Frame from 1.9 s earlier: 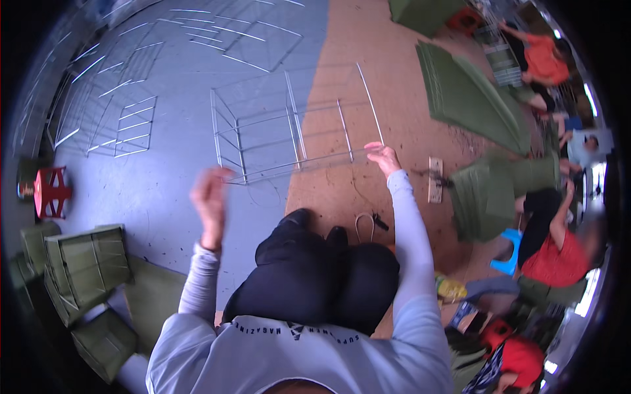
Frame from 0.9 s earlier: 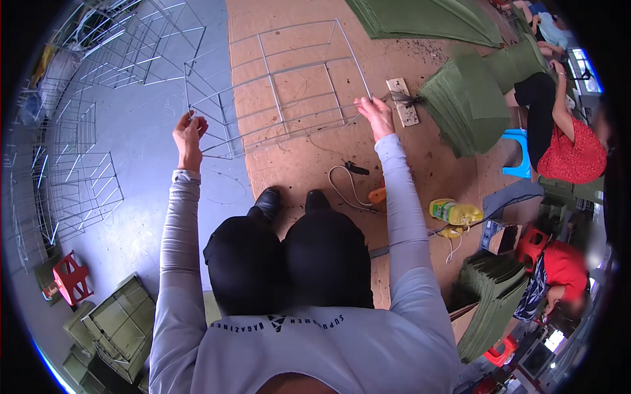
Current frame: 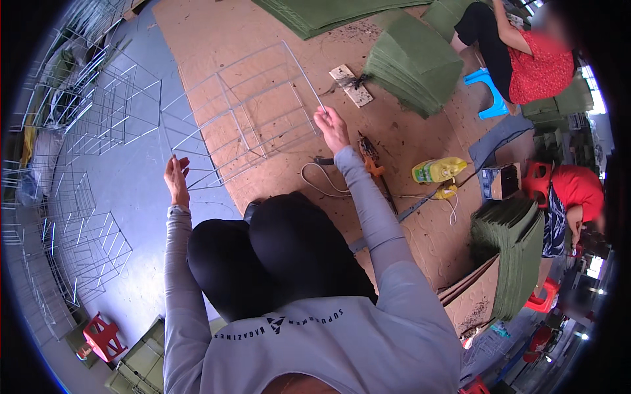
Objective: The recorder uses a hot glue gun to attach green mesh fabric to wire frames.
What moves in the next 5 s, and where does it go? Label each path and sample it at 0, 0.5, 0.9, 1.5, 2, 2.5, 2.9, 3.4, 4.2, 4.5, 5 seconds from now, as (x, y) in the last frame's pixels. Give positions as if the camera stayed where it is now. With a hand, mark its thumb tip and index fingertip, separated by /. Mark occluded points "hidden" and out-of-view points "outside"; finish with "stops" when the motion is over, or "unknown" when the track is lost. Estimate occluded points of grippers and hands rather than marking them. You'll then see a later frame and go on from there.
bare metal wire frame: (242, 116) (247, 120) (247, 120) (241, 102) (231, 97) (240, 97) (243, 96) (239, 102) (244, 92) (240, 98) (249, 99)
left hand: (174, 157)/(178, 154) (166, 192)/(166, 192) (189, 262)/(189, 260) (240, 200)/(239, 199) (251, 151)/(248, 145) (221, 204)/(221, 205) (241, 196)/(235, 188) (320, 178)/(318, 161) (142, 256)/(146, 252) (117, 348)/(114, 348) (126, 315)/(119, 312)
right hand: (317, 114)/(321, 109) (358, 214)/(361, 210) (344, 186)/(348, 179) (250, 91)/(262, 87) (234, 58)/(247, 52) (229, 59)/(248, 53) (234, 58)/(251, 53) (228, 58)/(245, 53) (233, 53)/(249, 48) (242, 59)/(260, 54) (263, 97)/(274, 95)

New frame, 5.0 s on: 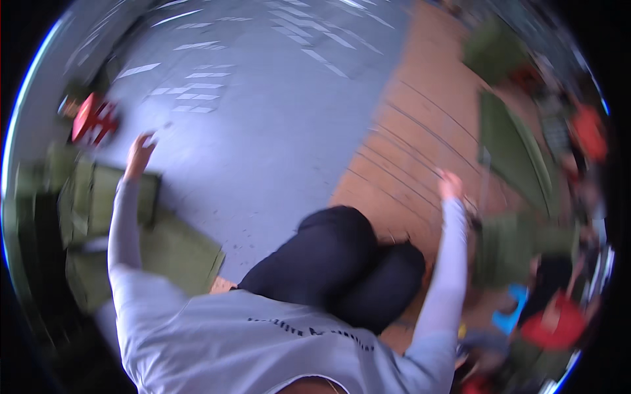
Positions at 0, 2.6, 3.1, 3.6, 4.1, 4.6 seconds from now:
bare metal wire frame: (419, 153) (315, 187) stops
green mesh sheet: (177, 256) (154, 294) (125, 285) (138, 301) (223, 180) (453, 92)
left hand: (150, 146)/(147, 136) (187, 273)/(188, 269) (111, 268)/(110, 258) (204, 285)/(184, 257) (174, 162)/(177, 161) (522, 133)/(541, 120)
right hand: (437, 170)/(439, 176) (456, 234)/(455, 231) (406, 177)/(411, 156) (233, 244)/(218, 237) (428, 133)/(427, 119) (487, 232)/(484, 226)

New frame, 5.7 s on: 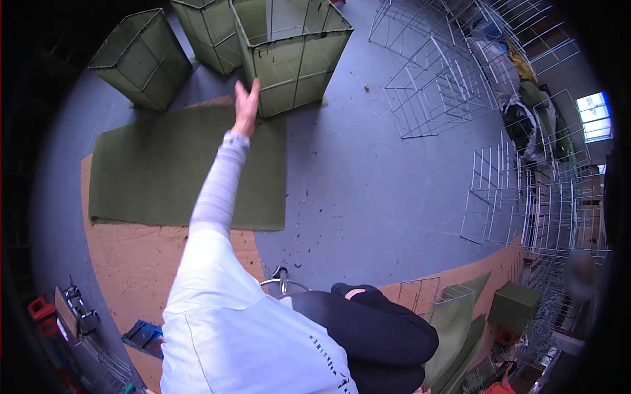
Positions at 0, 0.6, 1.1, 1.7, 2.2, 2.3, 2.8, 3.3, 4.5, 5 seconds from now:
green mesh sheet: (454, 325) (449, 330) (446, 326) (449, 325) (451, 332) (447, 318) (447, 324) (451, 335) (442, 337) (442, 333)
flat stack of green mesh sheets: (177, 169) (177, 169) (177, 169) (186, 168) (199, 165) (177, 181) (223, 201) (340, 227) stops
green mesh-covered wire basket: (291, 54) (352, 30) (369, 53) stops
left hand: (260, 85)/(242, 87) (298, 92)/(290, 74) (284, 202)/(286, 197) (270, 214)/(267, 214) (257, 218)/(258, 216) (259, 232)/(260, 231) (284, 252)/(285, 251) (437, 303)/(427, 298) (449, 288)/(445, 291) (439, 282)/(439, 284)
right hand: (439, 371)/(431, 366) (431, 389)/(424, 383) (431, 386)/(425, 380) (426, 383)/(420, 380) (428, 386)/(420, 382) (433, 379)/(425, 375) (422, 370)/(418, 366) (415, 377)/(417, 374) (399, 379)/(401, 375) (397, 377)/(399, 373)

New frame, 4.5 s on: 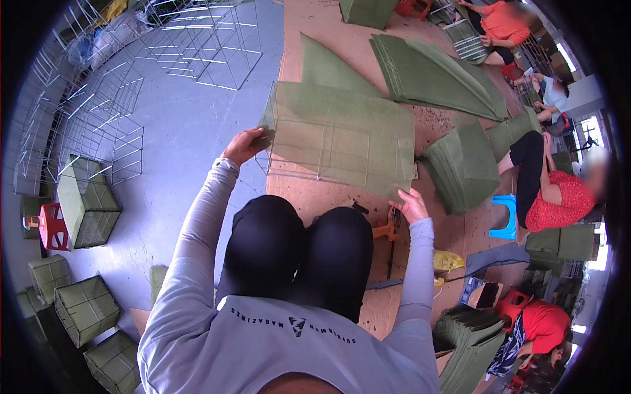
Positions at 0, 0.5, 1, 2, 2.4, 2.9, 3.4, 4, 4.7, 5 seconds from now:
green mesh sheet: (340, 126) (336, 125) (395, 28) (341, 102) (332, 95) (327, 118) (333, 121) (330, 120) (326, 122) (332, 120)
left hand: (261, 126)/(269, 127) (250, 142)/(258, 139) outside (260, 110)/(268, 111) (254, 140)/(260, 143) (253, 153)/(258, 155) (251, 153)/(252, 156) (251, 153)/(251, 156) (250, 159)/(252, 160) (249, 160)/(252, 160)
right hand: (401, 190)/(398, 185) (400, 191)/(398, 184) (541, 46)/(540, 45) (417, 151)/(417, 151) (408, 178)/(409, 176) (401, 188)/(401, 186) (401, 175)/(402, 174) stops

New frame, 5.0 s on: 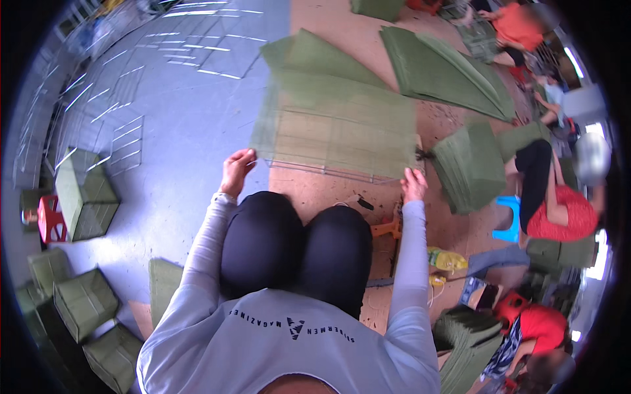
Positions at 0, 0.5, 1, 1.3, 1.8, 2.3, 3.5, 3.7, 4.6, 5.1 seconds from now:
green mesh sheet: (335, 111) (336, 112) (334, 112) (332, 111) (333, 111) (331, 110) (337, 112) (332, 109) (337, 112) (352, 120)
left hand: (247, 153)/(250, 153) (244, 154)/(247, 154) (245, 152)/(247, 153) (249, 152)/(250, 155) (250, 151)/(252, 153) (251, 152)/(251, 155) (253, 151)/(250, 153) (250, 152)/(248, 153) (321, 166)/(329, 136) (319, 167)/(331, 140)
right hand: (404, 167)/(408, 167) (402, 169)/(404, 170) (403, 168)/(404, 167) (405, 170)/(407, 169) (407, 170)/(409, 169) (406, 170)/(407, 171) (420, 176)/(422, 175) (376, 168)/(382, 155) (343, 166)/(347, 150) (384, 216)/(393, 218)

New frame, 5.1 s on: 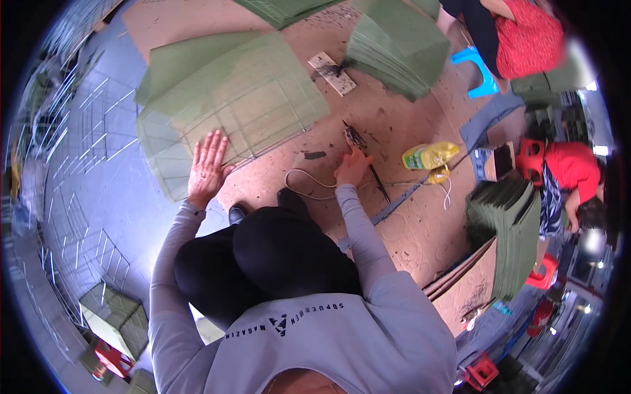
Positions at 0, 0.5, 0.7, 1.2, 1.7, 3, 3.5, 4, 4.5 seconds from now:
green mesh sheet: (229, 103) (230, 102) (222, 108) (207, 110) hidden hidden (209, 114) (207, 112) hidden
orange hot glue gun: (358, 154) (358, 157) (369, 152) (327, 184) (302, 180) (303, 177) (302, 180) (305, 178) (299, 181)
left hand: (234, 168)/(224, 138) (227, 168)/(224, 141) (231, 168)/(229, 141) (222, 160)/(224, 140) unknown
right hand: (340, 156)/(351, 150) (344, 162)/(347, 165) (361, 165)/(365, 159) (329, 191)/(326, 173) (308, 184)/(306, 174) (309, 180)/(309, 174) (307, 181)/(307, 176) stops

